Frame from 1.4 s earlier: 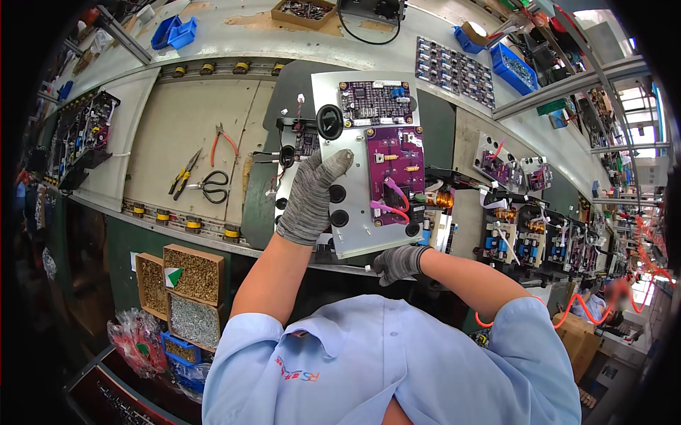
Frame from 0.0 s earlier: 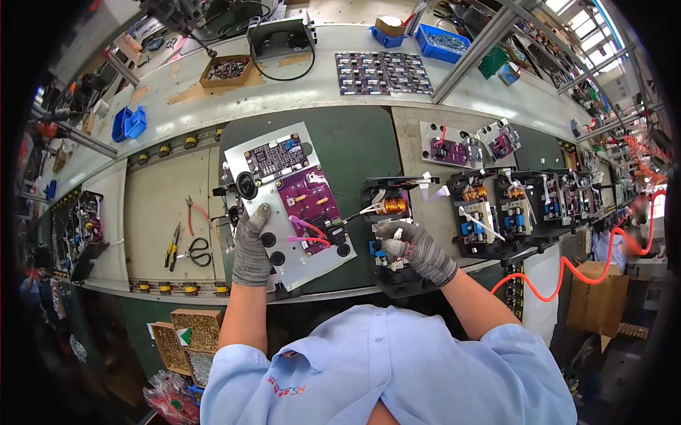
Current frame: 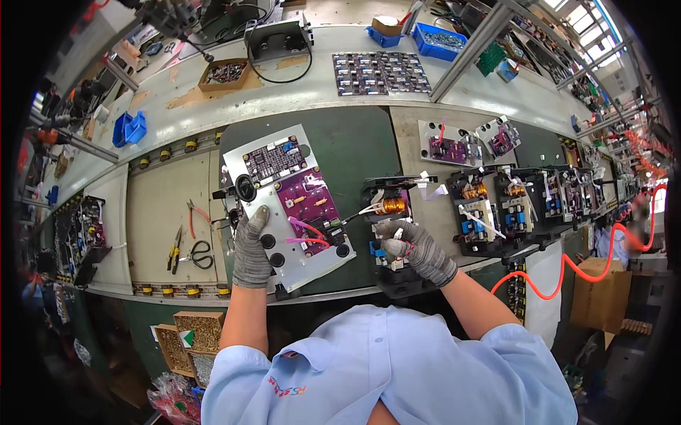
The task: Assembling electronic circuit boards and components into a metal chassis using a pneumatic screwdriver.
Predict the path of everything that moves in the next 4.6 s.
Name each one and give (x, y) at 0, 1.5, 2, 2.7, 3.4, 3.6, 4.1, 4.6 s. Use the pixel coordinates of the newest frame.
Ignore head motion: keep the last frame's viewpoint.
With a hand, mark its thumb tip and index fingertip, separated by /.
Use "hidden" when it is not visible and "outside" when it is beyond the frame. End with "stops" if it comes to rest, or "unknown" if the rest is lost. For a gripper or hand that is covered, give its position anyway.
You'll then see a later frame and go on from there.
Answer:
metal plate with purple circuit boards: (289, 204) (337, 192) (337, 196) (342, 198) (346, 199) (340, 198) stops
left hand: (264, 210)/(273, 200) (323, 196)/(321, 196) (315, 202)/(314, 209) (319, 202)/(324, 199) (320, 209)/(322, 196) (314, 206)/(314, 196) (314, 198)/(319, 195) (321, 201)/(325, 196)
right hand: (385, 245)/(379, 232) (503, 215)/(501, 195) (479, 224)/(470, 203) (417, 234)/(409, 233) (410, 241)/(393, 230) (411, 241)/(398, 228) (419, 251)/(415, 241) (410, 265)/(404, 257)

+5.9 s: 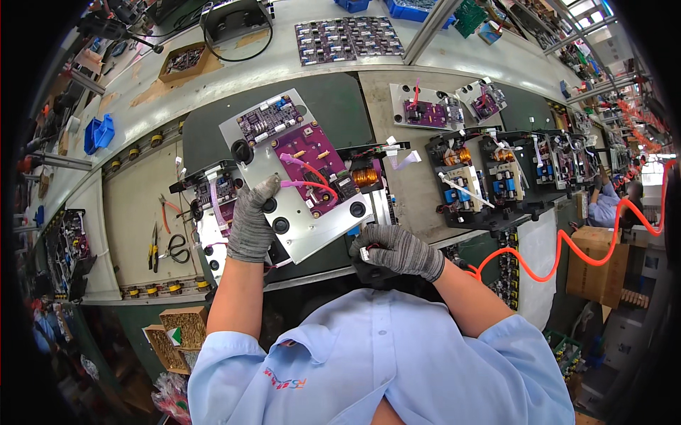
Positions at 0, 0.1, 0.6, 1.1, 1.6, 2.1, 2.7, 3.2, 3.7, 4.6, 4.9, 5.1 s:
metal plate with purple circuit boards: (296, 173) (296, 174) (296, 174) (299, 176) (313, 184) (288, 179) (285, 170) (287, 172) (294, 179) (315, 173) (319, 183) (321, 193)
left hand: (272, 180)/(280, 178) (272, 179)/(279, 177) (273, 184)/(278, 180) (277, 184)/(282, 170) (291, 188)/(295, 185) (261, 178)/(267, 175) (261, 180)/(264, 173) (266, 179)/(266, 174) (269, 185)/(271, 177) (294, 189)/(292, 174) (299, 204)/(295, 193) (306, 214)/(303, 203)
right hand: (363, 256)/(357, 249) (368, 260)/(358, 253) (352, 229)/(345, 222) (359, 221)/(351, 220) (369, 246)/(354, 234) (361, 218)/(349, 213) (357, 215)/(345, 213) (361, 209)/(354, 214) (363, 211)/(353, 212) (386, 222)/(376, 212) (399, 221)/(382, 214) (397, 227)/(379, 219)

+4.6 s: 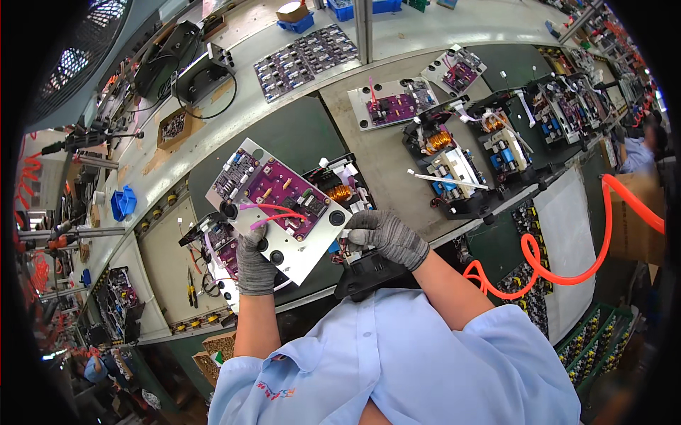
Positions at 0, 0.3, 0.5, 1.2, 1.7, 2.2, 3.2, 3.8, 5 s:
metal plate with purple circuit boards: (277, 208) (288, 214) (290, 222) (292, 227) (298, 231) (293, 234) (279, 232) (281, 224) (294, 235)
left hand: (257, 228)/(261, 214) (271, 237)/(272, 227) (276, 245)/(280, 234) (278, 243)/(284, 238) (279, 246)/(291, 245) (276, 252)/(285, 242) (277, 252)/(272, 241) (278, 249)/(271, 237) (279, 250)/(285, 255)
right hand: (350, 237)/(343, 229) (361, 235)/(349, 229) (361, 240)/(347, 235) (355, 237)/(345, 232) (356, 239)/(345, 233) (362, 244)/(344, 241) (356, 242)/(346, 239) (356, 241)/(349, 235) (352, 251)/(337, 245)

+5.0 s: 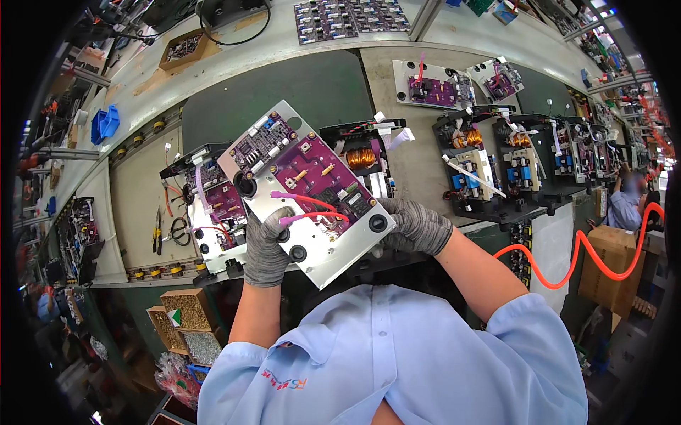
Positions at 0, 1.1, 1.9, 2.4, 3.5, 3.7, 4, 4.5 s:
metal plate with purple circuit boards: (305, 191) (252, 202) (274, 192) (281, 192) (315, 188) (322, 193) (314, 193) (325, 184)
left hand: (285, 205)/(288, 212) (217, 224)/(221, 224) (255, 215)/(254, 210) (261, 210)/(263, 213) (293, 206)/(290, 183) (295, 210)/(302, 184) (285, 209)/(290, 184) (300, 198)/(300, 179)
right hand: (380, 224)/(354, 214) (281, 163)/(287, 158) (396, 214)/(396, 211) (403, 185)/(398, 182) (396, 214)/(380, 207) (413, 215)/(388, 212) (389, 220)/(374, 211) (390, 232)/(381, 215)

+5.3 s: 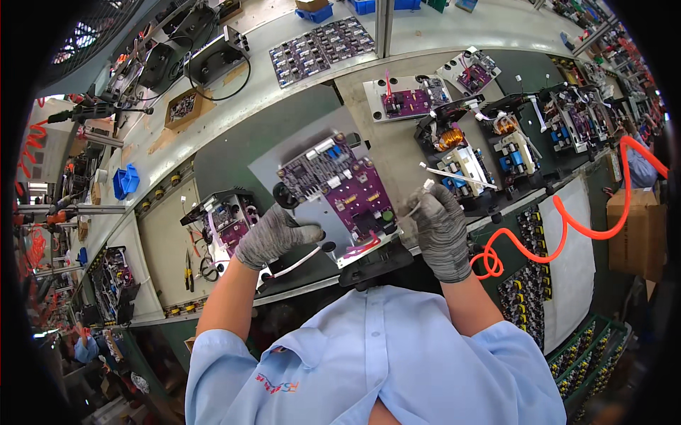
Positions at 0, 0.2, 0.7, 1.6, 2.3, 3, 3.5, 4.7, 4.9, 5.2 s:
metal plate with purple circuit boards: (332, 193) (354, 215) (365, 234) (339, 207) (358, 218) (352, 209) stops
left hand: (317, 234)/(314, 206) (332, 244)/(336, 221) (312, 260)/(333, 238) (368, 149)/(371, 140) (362, 138)/(360, 135) (267, 172)/(263, 168) (291, 209)/(288, 212) (319, 194)/(328, 192) (318, 178)/(328, 183) (320, 179)/(325, 186)
right hand: (421, 199)/(415, 199) (439, 222)/(432, 223) (413, 208)/(404, 195) (372, 155)/(375, 166) (366, 164)/(368, 174) (405, 173)/(418, 145) (358, 274)/(351, 260) (351, 269)/(351, 260) stops

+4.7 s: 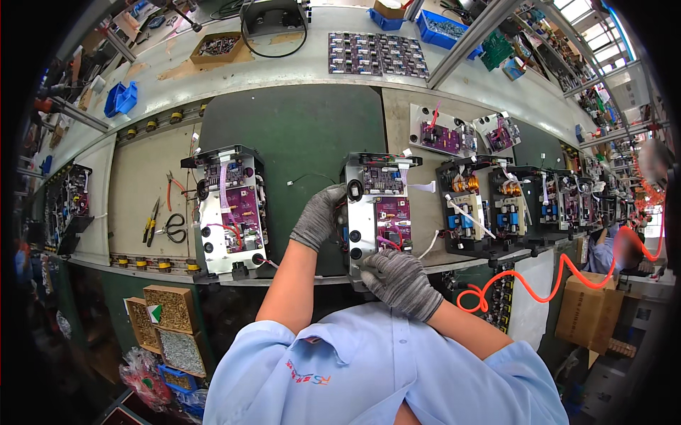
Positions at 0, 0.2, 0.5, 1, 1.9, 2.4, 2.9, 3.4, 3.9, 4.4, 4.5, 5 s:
left hand: (345, 190)/(352, 191) (353, 174)/(358, 182) (349, 176)/(349, 184) (342, 177)/(332, 173) (305, 170)/(314, 179) (330, 165)/(330, 180) (279, 203)/(286, 200) (333, 191)/(331, 194) (343, 170)/(343, 189) (344, 172)/(345, 190) (352, 170)/(351, 187) (352, 185)/(343, 183)

